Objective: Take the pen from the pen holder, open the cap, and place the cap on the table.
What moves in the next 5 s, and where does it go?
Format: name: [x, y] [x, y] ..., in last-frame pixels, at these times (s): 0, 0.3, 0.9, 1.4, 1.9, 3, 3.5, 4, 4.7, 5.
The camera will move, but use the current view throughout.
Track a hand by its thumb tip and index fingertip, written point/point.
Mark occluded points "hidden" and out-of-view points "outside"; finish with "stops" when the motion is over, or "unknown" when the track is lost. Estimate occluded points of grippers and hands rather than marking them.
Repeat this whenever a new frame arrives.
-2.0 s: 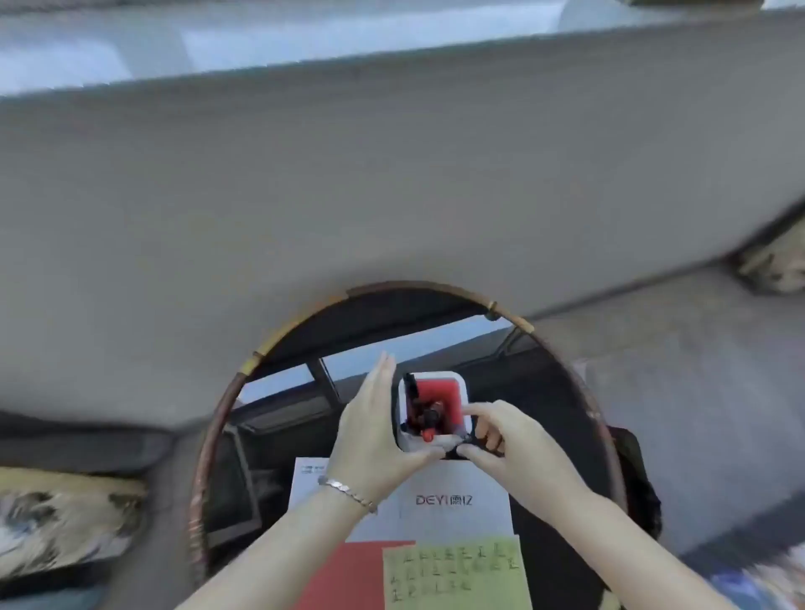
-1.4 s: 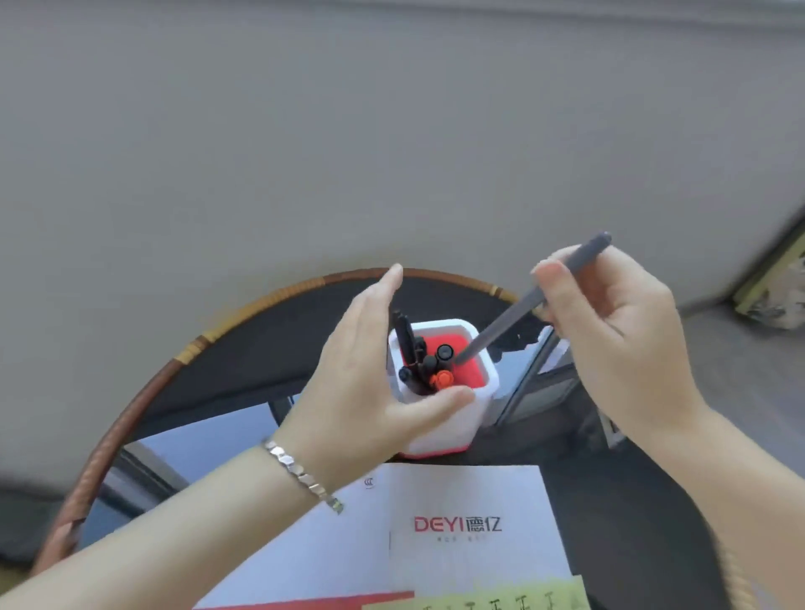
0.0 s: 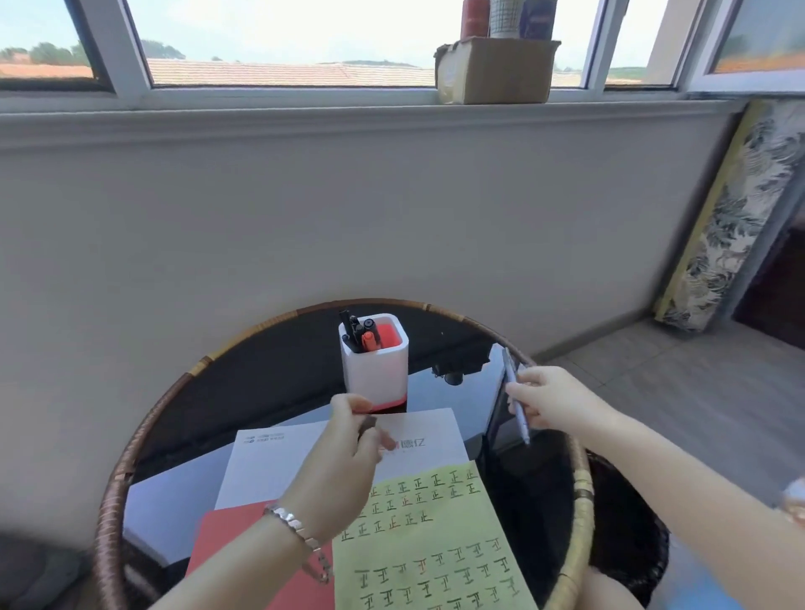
gray pen: [516, 396] [543, 410] [549, 407] [534, 407] [514, 407] stops
gray pen cap: [367, 425] [462, 415] [530, 428] [530, 428] [530, 428] [530, 428] hidden hidden hidden hidden
red and black marker: [369, 341] [369, 341] [369, 341] [376, 336] [360, 295] [427, 381] [433, 355] [510, 406] [506, 412] [505, 415]
red marker cap: [369, 341] [369, 341] [369, 341] [377, 336] [389, 267] hidden [370, 398] [418, 434] [497, 435] [497, 435]
left hand: [369, 415]/[378, 401] [467, 403]/[476, 403] [509, 396]/[506, 395] [312, 387]/[326, 384] [344, 362]/[332, 311] [404, 407]/[401, 430] [383, 386]/[385, 379] [429, 425]/[423, 424] [443, 420]/[443, 405] [301, 417]/[312, 407]
right hand: [506, 388]/[506, 402] [538, 411]/[549, 422] [530, 386]/[524, 373] [363, 331]/[374, 323] [371, 263]/[372, 268] [399, 395]/[389, 412] [425, 358]/[412, 361] [495, 399]/[501, 396] [475, 377]/[467, 371] [379, 336]/[376, 321]

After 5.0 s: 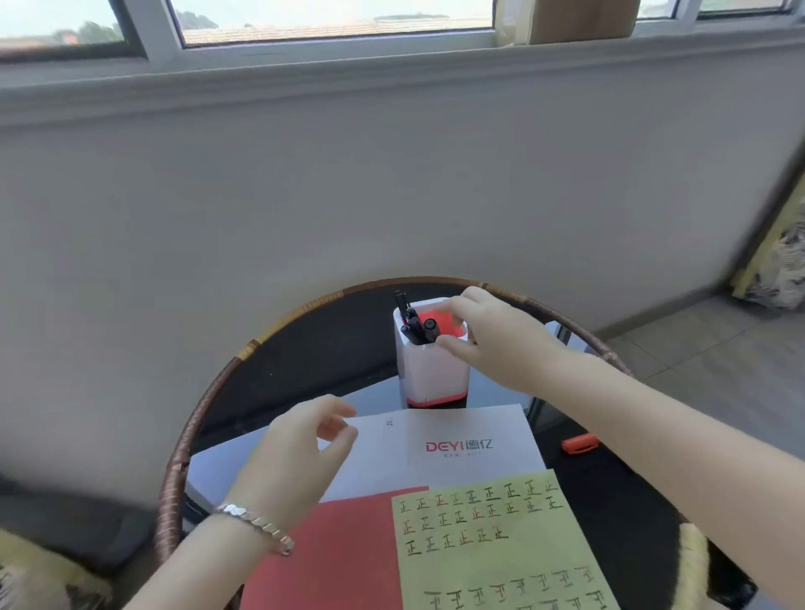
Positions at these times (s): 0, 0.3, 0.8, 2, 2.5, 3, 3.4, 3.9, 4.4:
thick whiteboard marker: [430, 328] [435, 320] [427, 355] [513, 418] [593, 407] [563, 415] [585, 421] [572, 436] [572, 436]
thick black marker cap: hidden [432, 309] [427, 350] [447, 458] [407, 440] [493, 431] [550, 419] [537, 431] [537, 431]
left hand: [351, 421]/[363, 409] [331, 418]/[344, 404] [454, 362]/[451, 358] [492, 440]/[491, 448] [409, 436]/[414, 406] [496, 422]/[495, 405] [560, 413]/[543, 396] [374, 396]/[389, 385] [353, 393]/[368, 377]
right hand: [437, 328]/[432, 309] [430, 302]/[429, 295] [430, 360]/[430, 339] [499, 398]/[488, 423] [563, 407]/[557, 410] [539, 416]/[538, 405] [567, 400]/[559, 389] [436, 324]/[431, 317] [431, 297]/[414, 294]

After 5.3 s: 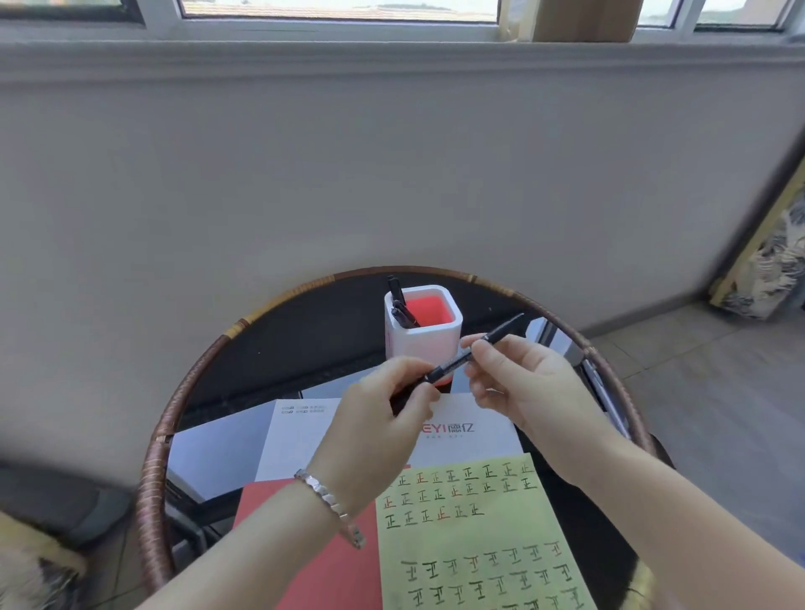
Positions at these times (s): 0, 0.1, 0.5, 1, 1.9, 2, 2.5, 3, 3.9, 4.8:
thin black marker: [463, 358] [467, 363] [473, 376] [515, 369] [523, 403] [524, 419] stops
black marker cap: [407, 394] [418, 400] [427, 412] [377, 414] [511, 401] [505, 416] stops
thin black marker: hidden hidden hidden hidden hidden [405, 314] [404, 311] [418, 329] [476, 375] [484, 391]
black marker cap: hidden hidden hidden hidden hidden [399, 309] [403, 310] [423, 324] [434, 403] [370, 417]
left hand: [432, 383]/[453, 383] [433, 386]/[458, 399] [447, 402]/[444, 420] [378, 412]/[391, 385] [511, 398]/[496, 388] [482, 392]/[476, 387] [330, 370]/[343, 371] [430, 340]/[441, 316] [446, 406]/[439, 416] [384, 411]/[376, 401]
right hand: [465, 346]/[452, 353] [466, 352]/[451, 356] [465, 373]/[441, 376] [508, 340]/[517, 327] [519, 384]/[507, 376] [510, 369]/[498, 358] [396, 303]/[405, 302] [412, 331]/[411, 320] [456, 366]/[451, 389] [475, 371]/[475, 372]

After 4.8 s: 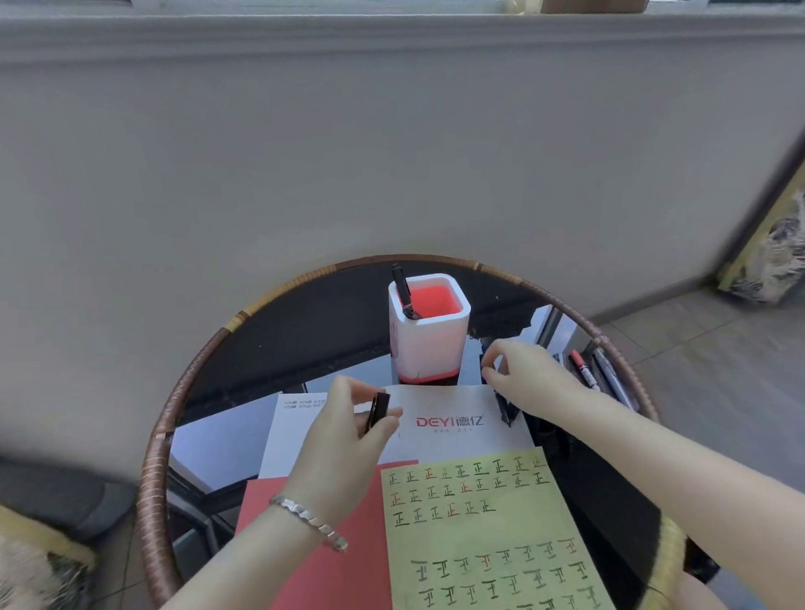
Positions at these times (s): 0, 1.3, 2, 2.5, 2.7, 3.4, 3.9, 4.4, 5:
thin black marker: [494, 384] [511, 404] stops
black marker cap: [376, 413] [497, 410] stops
thin black marker: [411, 312] [411, 312] [430, 340] [490, 378] [489, 383] [498, 367] [487, 401] stops
black marker cap: [411, 312] [411, 312] [428, 337] [432, 409] [437, 413] [345, 424] [418, 406] [460, 398] [460, 398]
left hand: [391, 405]/[382, 395] [351, 374]/[365, 367] [453, 346]/[459, 343] [452, 397]/[468, 395] [452, 414]/[465, 414] [348, 423]/[372, 396] [428, 397]/[425, 395] [448, 379]/[441, 379] [318, 391]/[332, 389]
right hand: [484, 362]/[483, 363] [401, 309]/[403, 295] [440, 353]/[434, 324] [477, 365]/[469, 382] [472, 372]/[467, 394] [493, 334]/[497, 319] [482, 370]/[476, 372] [501, 348]/[485, 341] [399, 276]/[408, 273]

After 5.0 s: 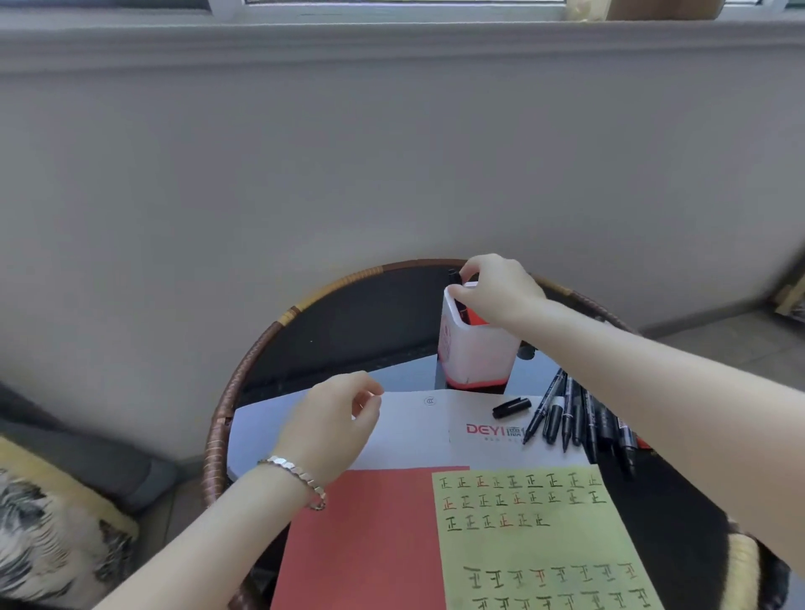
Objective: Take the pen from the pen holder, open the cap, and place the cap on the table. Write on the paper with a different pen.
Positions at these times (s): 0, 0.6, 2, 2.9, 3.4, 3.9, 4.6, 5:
long black brush pen: [459, 292] [505, 324] [614, 438] [698, 507] [642, 489] stops
black brush pen cap: [455, 280] [507, 319] [388, 413] [375, 425] stops
left hand: [374, 390]/[386, 389] [512, 336]/[530, 328] [383, 408]/[392, 401] [583, 592]/[588, 524] [580, 599]/[583, 525] [576, 599]/[574, 531] stops
right hand: [454, 280]/[462, 278] [491, 333]/[499, 327] [577, 412]/[594, 448] [619, 456]/[610, 483] [577, 467]/[597, 510] [571, 469]/[590, 507] [573, 476]/[597, 512] [575, 480]/[600, 513]

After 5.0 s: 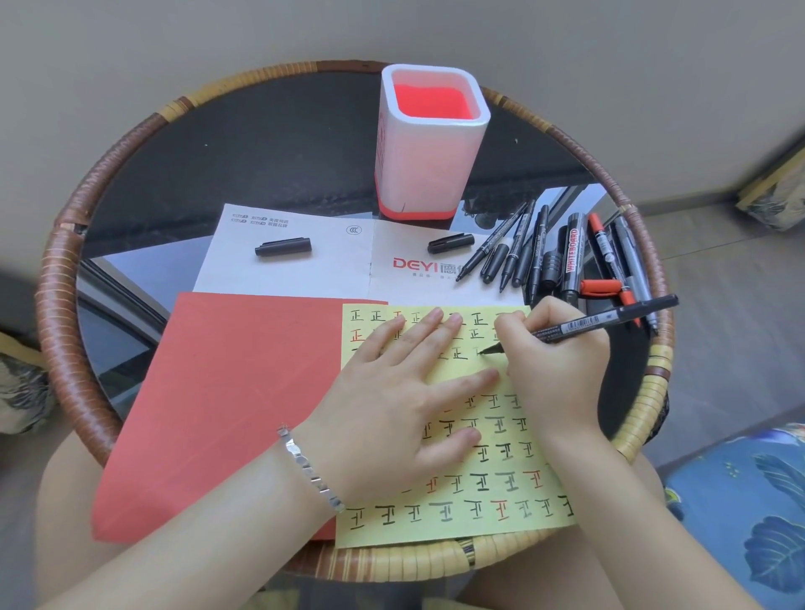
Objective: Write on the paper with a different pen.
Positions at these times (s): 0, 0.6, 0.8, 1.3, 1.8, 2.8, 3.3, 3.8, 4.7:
thin black marker: [491, 243] [491, 243] [491, 243] [491, 243] [491, 243] [491, 243] [478, 247] [574, 331] [614, 334]
long black brush pen: [579, 326] [573, 325] [579, 325] [602, 337] [466, 201] [332, 259] stops
left hand: [480, 425]/[495, 370] [479, 423]/[494, 370] [479, 424]/[494, 369] [463, 430]/[471, 394] [440, 430]/[470, 379] [442, 431]/[473, 378] [441, 429]/[465, 381] [434, 424]/[454, 388] [482, 425]/[500, 381]
right hand: [506, 318]/[525, 350] [499, 318]/[517, 350] [506, 321]/[524, 352] [523, 277]/[539, 308] [472, 288]/[448, 218] [514, 216]/[495, 215] [483, 232]/[462, 223] [594, 298]/[566, 264] [532, 308]/[538, 349]

